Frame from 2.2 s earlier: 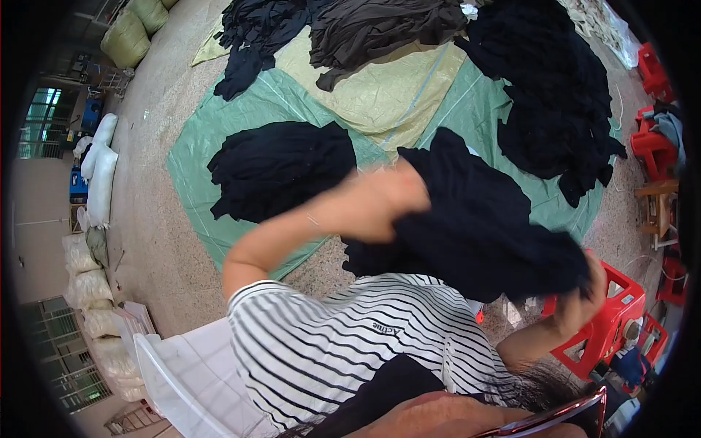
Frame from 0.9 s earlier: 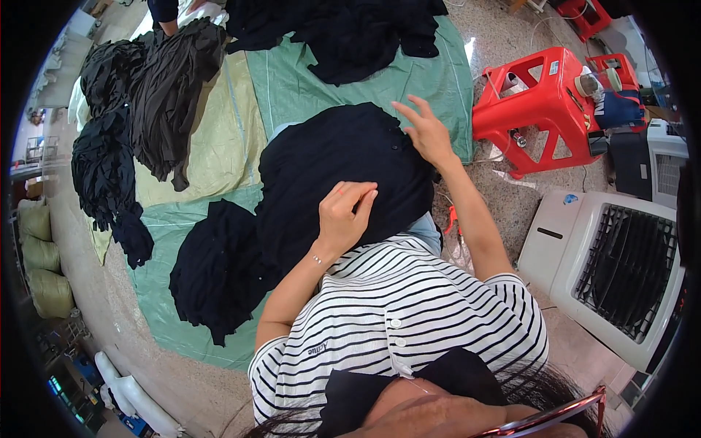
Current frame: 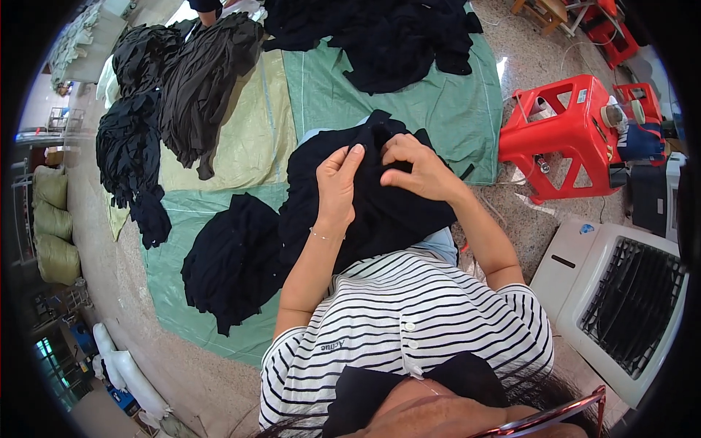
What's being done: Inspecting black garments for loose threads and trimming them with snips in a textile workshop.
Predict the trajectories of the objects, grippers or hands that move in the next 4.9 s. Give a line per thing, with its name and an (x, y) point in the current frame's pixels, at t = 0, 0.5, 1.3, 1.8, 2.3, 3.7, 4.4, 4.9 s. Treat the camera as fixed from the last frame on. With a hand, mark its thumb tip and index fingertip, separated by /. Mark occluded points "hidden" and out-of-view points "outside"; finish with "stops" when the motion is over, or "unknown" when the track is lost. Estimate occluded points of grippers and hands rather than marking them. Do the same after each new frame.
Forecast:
left hand: (358, 146)/(366, 150) (375, 159)/(375, 162) (380, 179)/(378, 180) (380, 182)/(378, 182) (371, 173)/(377, 188) (384, 175)/(387, 178) (393, 196)/(391, 187) (387, 194)/(392, 190)
right hand: (383, 175)/(389, 166) (395, 169)/(391, 158) (394, 183)/(390, 173) (386, 174)/(388, 176) (384, 203)/(384, 197) (402, 188)/(401, 178) (401, 192)/(397, 181) (401, 195)/(399, 186)

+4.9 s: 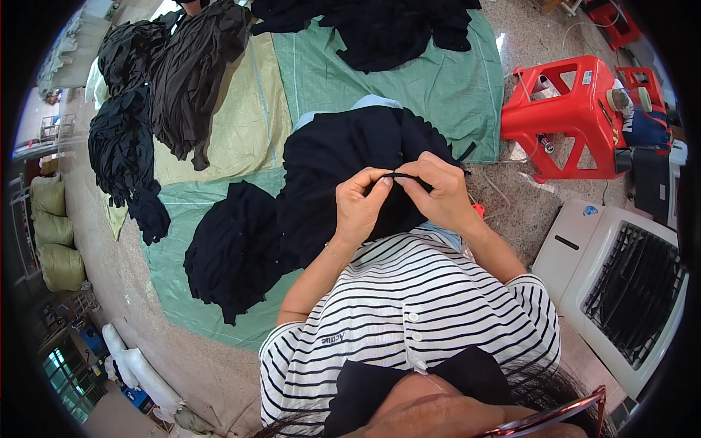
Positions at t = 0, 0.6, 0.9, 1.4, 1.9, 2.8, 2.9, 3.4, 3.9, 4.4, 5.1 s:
left hand: (389, 179)/(394, 175) (388, 178)/(391, 169) (390, 179)/(390, 172) (386, 173)/(392, 181) (384, 173)/(387, 180) (388, 186)/(389, 179) (388, 188)/(387, 184) (383, 172)/(378, 196) (377, 144)/(383, 157) (382, 152)/(382, 157) (392, 180)/(387, 179)
right hand: (404, 180)/(402, 171) (412, 179)/(405, 167) (407, 177)/(402, 169) (403, 183)/(400, 172) (401, 184)/(399, 174) (403, 180)/(404, 173) (400, 176)/(401, 175) (387, 206)/(395, 203) (405, 198)/(407, 190) (409, 184)/(410, 179) (405, 190)/(402, 176)

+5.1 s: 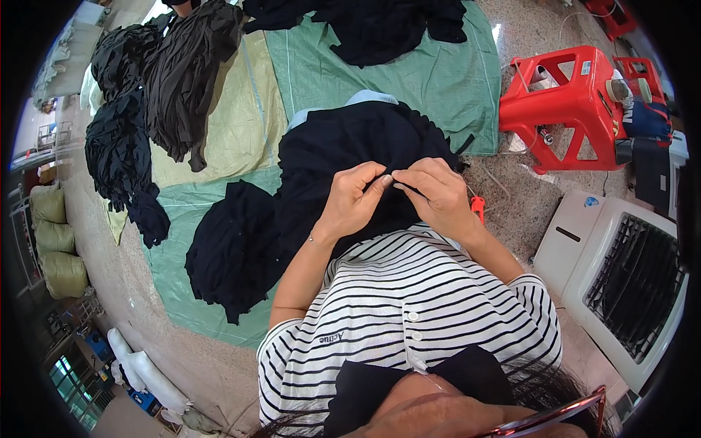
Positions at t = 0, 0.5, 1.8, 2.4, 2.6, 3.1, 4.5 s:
black buttoned garment: (355, 172) (353, 172) (354, 172) (354, 174) (356, 172) (429, 197) (231, 248)
left hand: (388, 177)/(384, 176) (396, 193)/(391, 186) (397, 187)/(397, 181) (397, 189)/(399, 183) (396, 186)/(399, 183) (409, 246)/(409, 178) (382, 195)/(378, 161)
right hand: (402, 186)/(399, 173) (405, 193)/(403, 181) (408, 189)/(410, 181) (408, 186)/(410, 179) (406, 179)/(408, 181) (478, 194)/(484, 167) (474, 114)/(477, 108)

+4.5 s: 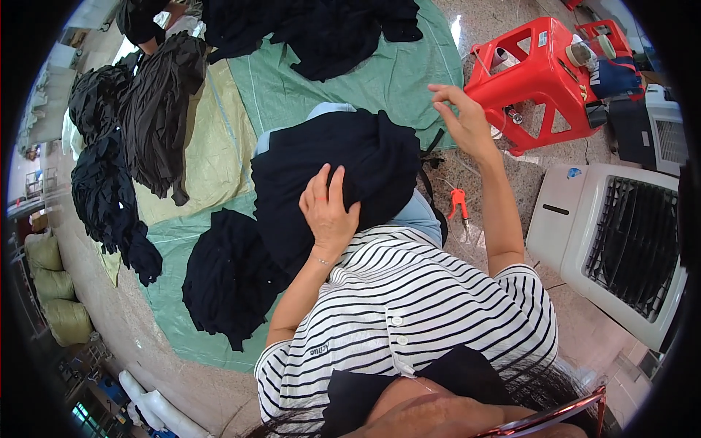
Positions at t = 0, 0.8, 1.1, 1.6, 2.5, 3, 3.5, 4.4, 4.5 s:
black buttoned garment: (334, 170) (411, 215) (327, 193) (324, 177) (313, 171) (314, 173) (313, 172) (319, 174) (319, 173)
left hand: (355, 203)/(344, 169) (262, 263)/(257, 252) (226, 211)/(210, 197) (329, 163)/(328, 161) (340, 147)/(338, 149) (347, 167)/(349, 170) (350, 179)/(348, 175) (369, 178)/(354, 186) (368, 175)/(355, 182)
right hand: (434, 107)/(436, 100) (621, 154)/(614, 145) (423, 64)/(430, 61) (384, 119)/(372, 111) (359, 178)/(360, 167) (357, 173)/(356, 165) (359, 175)/(358, 167) (353, 208)/(357, 202) (353, 207)/(356, 200)

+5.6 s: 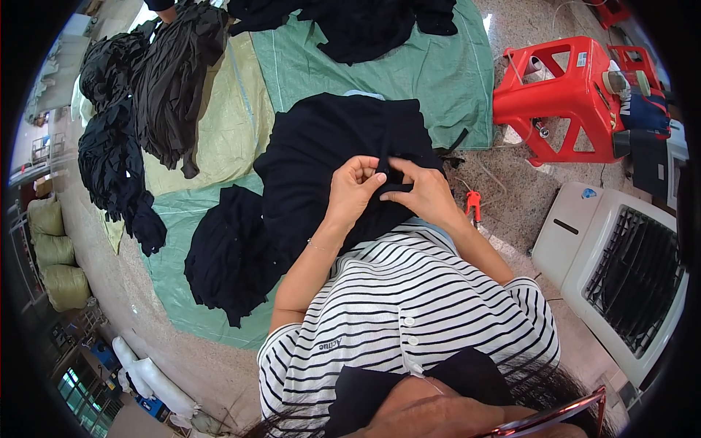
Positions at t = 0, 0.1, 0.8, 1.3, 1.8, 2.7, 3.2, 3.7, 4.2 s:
left hand: (384, 175)/(379, 164) (384, 180)/(382, 175) (376, 165)/(373, 166) (370, 166)/(368, 165) (373, 172)/(375, 177) (374, 186)/(374, 181) (376, 187)/(375, 185) (378, 190)/(375, 187) (374, 182)/(374, 190)
right hand: (386, 200)/(393, 164) (385, 199)/(389, 154) (389, 199)/(392, 185) (387, 196)/(389, 183) (386, 183)/(385, 173) (390, 188)/(388, 180) (382, 178)/(387, 182) (381, 172)/(391, 178) (388, 183)/(396, 182)

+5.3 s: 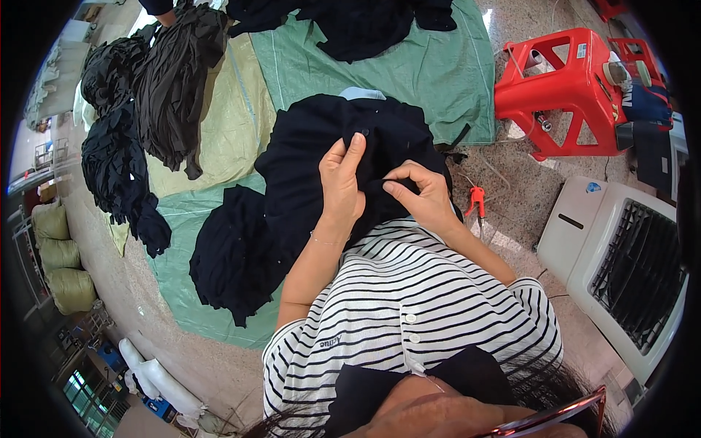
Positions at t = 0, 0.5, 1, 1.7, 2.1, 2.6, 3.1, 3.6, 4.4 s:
black buttoned garment: (346, 166) (343, 169) (341, 170) (340, 169) (339, 170) (339, 170) (307, 184) (182, 208) (236, 258)
left hand: (361, 136)/(369, 138) (379, 164)/(377, 173) (376, 173)/(368, 182) (381, 182)/(359, 190) (381, 194)/(356, 196) (377, 197)/(362, 203) (389, 215)/(357, 161) (118, 251)/(107, 236) (351, 165)/(336, 138)
right hand: (387, 188)/(388, 183) (398, 172)/(400, 165) (387, 185)/(391, 176) (393, 187)/(391, 176) (393, 195)/(392, 186) (386, 188)/(389, 187) (391, 216)/(390, 188) (413, 138)/(404, 130) (431, 128)/(426, 111)

